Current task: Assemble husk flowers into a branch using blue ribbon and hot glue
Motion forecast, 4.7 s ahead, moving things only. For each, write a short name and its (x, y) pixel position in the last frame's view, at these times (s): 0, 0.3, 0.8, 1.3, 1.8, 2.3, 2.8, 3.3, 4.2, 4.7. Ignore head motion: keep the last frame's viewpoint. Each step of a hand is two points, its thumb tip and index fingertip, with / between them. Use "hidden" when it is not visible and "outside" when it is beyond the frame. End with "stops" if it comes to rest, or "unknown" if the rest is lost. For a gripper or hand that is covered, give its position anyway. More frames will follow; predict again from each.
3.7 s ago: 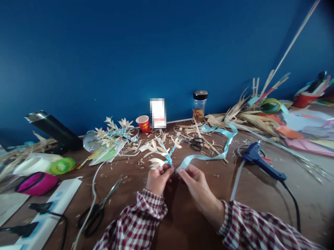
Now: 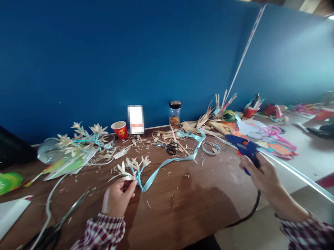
blue hot glue gun: hidden (204, 164) (165, 181) (166, 185) (165, 184) (166, 181) (167, 181) (165, 185) (163, 183) (167, 179)

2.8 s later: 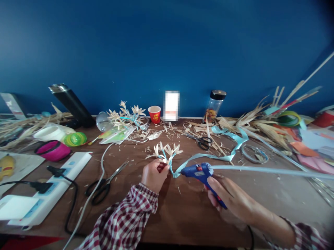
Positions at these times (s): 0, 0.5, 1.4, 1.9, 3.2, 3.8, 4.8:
husk flower branch with blue-wrapped stem: (166, 154) (166, 154) (165, 154) (165, 153) (163, 153) (164, 143) (176, 144)
blue hot glue gun: (204, 174) (201, 178) (199, 175) (204, 173) (240, 164) (269, 162) (266, 162)
left hand: (169, 165)/(169, 166) (169, 166)/(169, 165) (169, 165)/(169, 165) (169, 165)/(169, 165) (169, 164)/(165, 161) (168, 153)/(163, 151) (177, 156)/(178, 153)
right hand: (207, 179)/(213, 202) (206, 180)/(207, 198) (205, 176)/(206, 193) (208, 177)/(210, 195) (248, 177)/(247, 168) (275, 168)/(279, 159) (191, 157)/(188, 161)

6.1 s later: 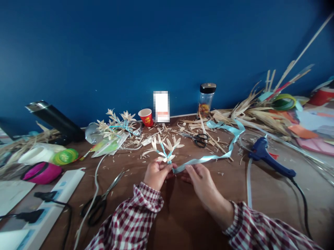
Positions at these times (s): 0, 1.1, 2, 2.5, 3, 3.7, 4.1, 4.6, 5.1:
husk flower branch with blue-wrapped stem: (165, 151) (169, 153) (164, 151) (162, 149) (161, 150) (157, 149) (158, 149) (161, 152) (163, 151)
left hand: (176, 163)/(173, 162) (178, 165)/(172, 163) (177, 164)/(169, 164) (176, 162)/(167, 164) (174, 161)/(167, 162) (173, 158)/(168, 162) (173, 157)/(172, 154) (175, 161)/(174, 160) (175, 162)/(173, 163)
right hand: (185, 164)/(183, 166) (184, 166)/(182, 169) (184, 166)/(183, 170) (182, 168)/(181, 173) (186, 163)/(184, 166) (184, 163)/(183, 164) (183, 163)/(182, 164) (187, 164)/(188, 171) (186, 167)/(189, 176)

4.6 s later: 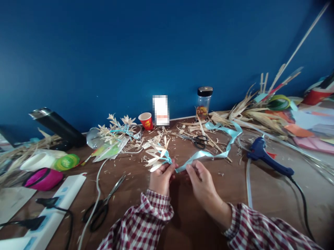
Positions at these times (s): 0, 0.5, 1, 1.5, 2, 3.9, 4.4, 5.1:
husk flower branch with blue-wrapped stem: (162, 155) (164, 153) (169, 151) (172, 152) (172, 152) (166, 152) stops
left hand: (175, 163)/(175, 162) (176, 164)/(173, 165) (178, 165)/(172, 165) (178, 165)/(172, 166) (178, 163)/(177, 162) (177, 165)/(177, 163) (179, 166)/(173, 169) (179, 165)/(176, 166)
right hand: (187, 166)/(188, 173) (186, 169)/(190, 177) (186, 170)/(190, 178) (182, 174)/(186, 177) stops

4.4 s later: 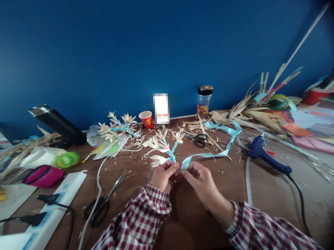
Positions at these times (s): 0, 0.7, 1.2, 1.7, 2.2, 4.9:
husk flower branch with blue-wrapped stem: (167, 150) (169, 150) (172, 146) (173, 146) (171, 149) (166, 157)
left hand: (180, 163)/(174, 166) (180, 162)/(176, 163) (181, 164)/(178, 163) (179, 161)/(178, 162) (183, 167)/(179, 164) (167, 172)/(165, 178)
right hand: (181, 170)/(182, 171) (181, 171)/(183, 171) (180, 172)/(185, 174) (181, 171)/(188, 176) (180, 171)/(187, 176) (260, 160)/(256, 154)

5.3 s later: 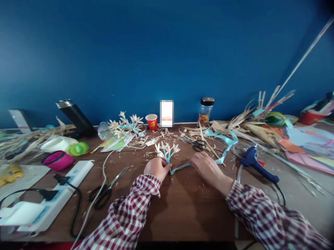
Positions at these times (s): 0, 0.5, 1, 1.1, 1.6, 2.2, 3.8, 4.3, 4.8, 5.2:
husk flower branch with blue-wrapped stem: (166, 153) (168, 155) (172, 157) stops
blue hot glue gun: (254, 161) (254, 161) (254, 161) (254, 161) (254, 161) (254, 161) (269, 156) (291, 149) (277, 154) (203, 174)
left hand: (171, 164)/(166, 168) (173, 168)/(170, 171) (175, 171)/(170, 173) (174, 171)/(170, 172) (174, 172)/(171, 172) (174, 171)/(171, 170) (176, 170)/(171, 169) (174, 170)/(171, 169) (173, 169)/(171, 169) (172, 168)/(171, 166)
right hand: (193, 162)/(193, 165) (199, 168)/(198, 169) (185, 181)/(179, 181) (183, 187)/(178, 185) (183, 189)/(178, 187) (187, 190)/(182, 185) (275, 168)/(277, 159) (296, 157)/(293, 156) (278, 162)/(267, 167) (208, 179)/(209, 201)

